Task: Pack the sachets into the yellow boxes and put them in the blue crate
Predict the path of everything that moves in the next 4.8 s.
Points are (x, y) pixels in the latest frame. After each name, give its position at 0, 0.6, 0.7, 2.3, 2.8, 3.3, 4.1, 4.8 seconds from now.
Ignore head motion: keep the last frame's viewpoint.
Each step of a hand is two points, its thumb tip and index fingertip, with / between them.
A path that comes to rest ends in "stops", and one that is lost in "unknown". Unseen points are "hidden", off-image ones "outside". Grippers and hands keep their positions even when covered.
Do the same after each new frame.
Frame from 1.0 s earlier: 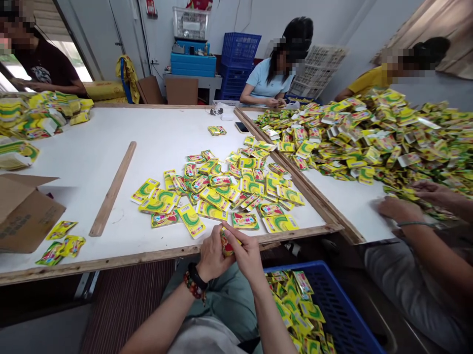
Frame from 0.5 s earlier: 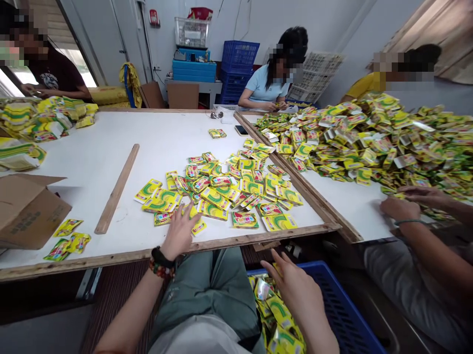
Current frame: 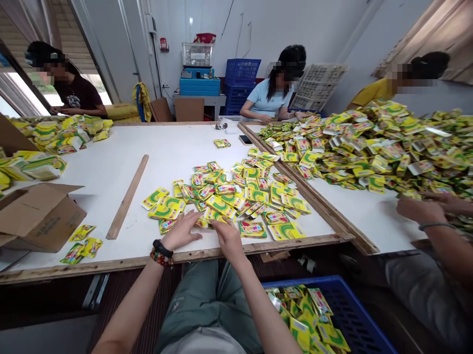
small yellow box: (203, 223) (229, 240) (230, 240) hidden hidden hidden hidden hidden
small yellow box: (161, 213) (161, 213) (161, 213) (186, 216) (236, 244) (233, 245) (236, 245) hidden
small yellow box: (167, 225) (167, 225) (167, 225) (167, 225) (167, 225) (167, 225) (167, 225) (182, 221)
left hand: (200, 234)/(205, 215) (235, 252)/(224, 230) (235, 252)/(223, 232) (184, 215)/(183, 204) (244, 246)/(228, 225) (240, 251)/(226, 230) (241, 253)/(231, 231) (181, 230)/(179, 219)
right hand: (217, 227)/(206, 221) (241, 237)/(233, 228) (238, 238)/(232, 227) unknown

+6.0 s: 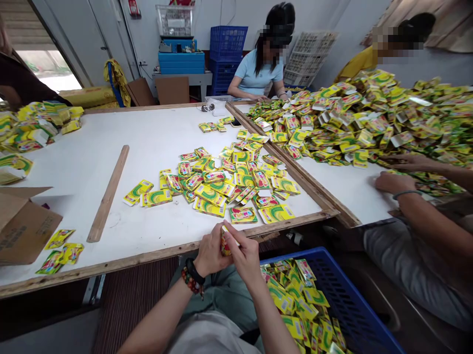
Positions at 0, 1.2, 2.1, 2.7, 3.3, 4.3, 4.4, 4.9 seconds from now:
small yellow box: (157, 198) (201, 235) (230, 238) (242, 256) hidden hidden hidden hidden
small yellow box: (138, 193) (138, 193) (138, 193) (138, 193) (207, 233) (227, 239) stops
left hand: (233, 250)/(225, 223) (207, 241)/(208, 217) (238, 246)/(229, 223) (219, 234)/(213, 210) (194, 229)/(201, 223) (237, 244)/(228, 224) (237, 244)/(227, 225) (237, 249)/(231, 227)
right hand: (225, 235)/(221, 221) (214, 244)/(206, 226) (231, 231)/(227, 221) (249, 246)/(244, 234) (221, 243)/(216, 220) (227, 235)/(224, 224) (228, 231)/(224, 221) (232, 241)/(225, 225)

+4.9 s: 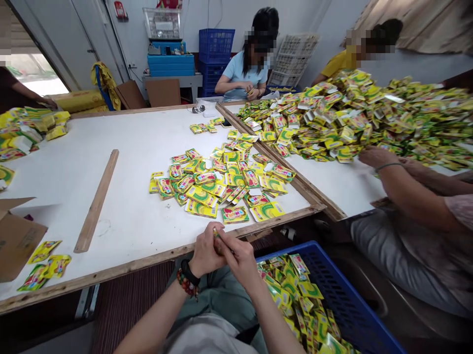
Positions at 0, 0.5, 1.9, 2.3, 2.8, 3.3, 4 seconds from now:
small yellow box: (219, 241) (262, 262) hidden hidden hidden hidden hidden
small yellow box: (234, 214) (234, 214) (214, 228) (217, 237) (220, 234) hidden hidden
small yellow box: (201, 208) (201, 208) (201, 208) (201, 208) (201, 208) (190, 217) (213, 230)
left hand: (230, 250)/(223, 229) (269, 286)/(262, 237) (223, 232)/(208, 213) (227, 243)/(216, 224) (225, 240)/(217, 229) (195, 227)/(187, 211) (223, 238)/(206, 215)
right hand: (224, 244)/(216, 228) (260, 252)/(259, 236) (229, 239)/(219, 236) (219, 236)/(214, 225) (213, 236)/(209, 221) (277, 262)/(278, 250) (221, 224)/(216, 229)

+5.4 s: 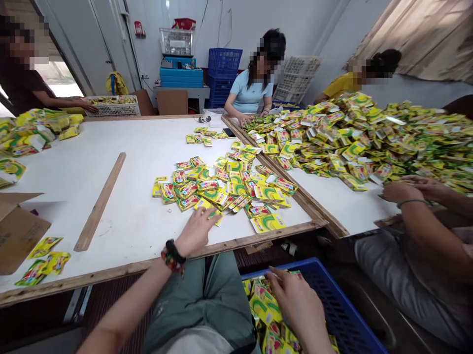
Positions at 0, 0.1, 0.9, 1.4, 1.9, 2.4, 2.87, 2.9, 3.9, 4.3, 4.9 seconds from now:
small yellow box: (209, 210) (213, 214) (216, 244) (215, 252) (216, 248) (211, 243) (272, 278) (272, 278) hidden hidden hidden
small yellow box: hidden hidden (179, 210) (179, 210) (179, 210) (179, 210) (179, 210) (179, 209) (220, 247) (217, 245) hidden
left hand: (209, 231)/(223, 220) (203, 218)/(219, 212) (223, 252)/(211, 226) (221, 256)/(212, 237) (223, 257)/(216, 234) (219, 253)/(217, 238) (204, 229)/(205, 216) (199, 225)/(201, 213) (226, 253)/(216, 235) (224, 251)/(215, 231) (227, 252)/(225, 236)
right hand: (262, 268)/(259, 264) (269, 270)/(267, 263) (221, 242)/(211, 234) (217, 248)/(213, 228) (213, 244)/(209, 230) (212, 251)/(207, 231) (267, 276)/(260, 265) (268, 279)/(262, 267) (225, 243)/(217, 229) (219, 238)/(215, 228) (251, 257)/(249, 244)

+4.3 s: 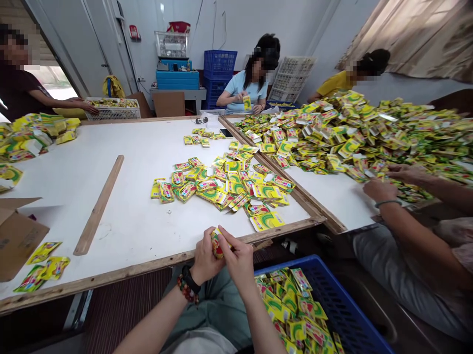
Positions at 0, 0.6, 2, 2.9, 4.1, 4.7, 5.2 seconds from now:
small yellow box: hidden hidden hidden hidden (250, 195) (213, 242) (212, 241)
left hand: (225, 250)/(216, 230) (228, 250)/(225, 234) (226, 248)/(214, 230) (221, 244)/(216, 230) (219, 237)/(216, 230) (220, 246)/(208, 226) (222, 248)/(213, 230)
right hand: (219, 236)/(216, 226) (252, 255)/(249, 242) (215, 237)/(212, 224) (212, 243)/(206, 229) (242, 199)/(249, 188) (219, 230)/(212, 225) (210, 234)/(206, 224)

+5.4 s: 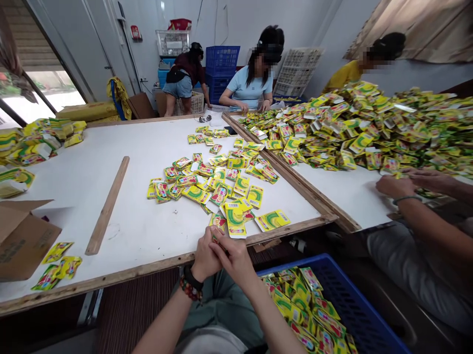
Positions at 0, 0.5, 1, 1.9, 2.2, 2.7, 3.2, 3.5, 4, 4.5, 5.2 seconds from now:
small yellow box: (236, 220) (235, 221) (224, 241) (220, 243) (220, 242) hidden hidden hidden hidden hidden hidden
small yellow box: hidden hidden (236, 209) (236, 209) (236, 209) (234, 207) (224, 232) (221, 236) (224, 240) (222, 243) hidden
left hand: (227, 245)/(223, 234) (213, 236)/(223, 225) (232, 250)/(218, 222) (229, 251)/(217, 227) (226, 248)/(220, 228) (225, 244)/(223, 229) (235, 245)/(216, 215) (230, 243)/(216, 226) (234, 248)/(223, 224) (233, 248)/(227, 229) (242, 247)/(228, 220)
right hand: (213, 244)/(206, 228) (241, 239)/(235, 217) (233, 239)/(225, 223) (220, 235)/(215, 227) (218, 243)/(212, 231) (252, 233)/(238, 211) (227, 240)/(218, 219) (229, 231)/(218, 223) (220, 243)/(215, 229) (227, 247)/(218, 232) (275, 220)/(270, 210)

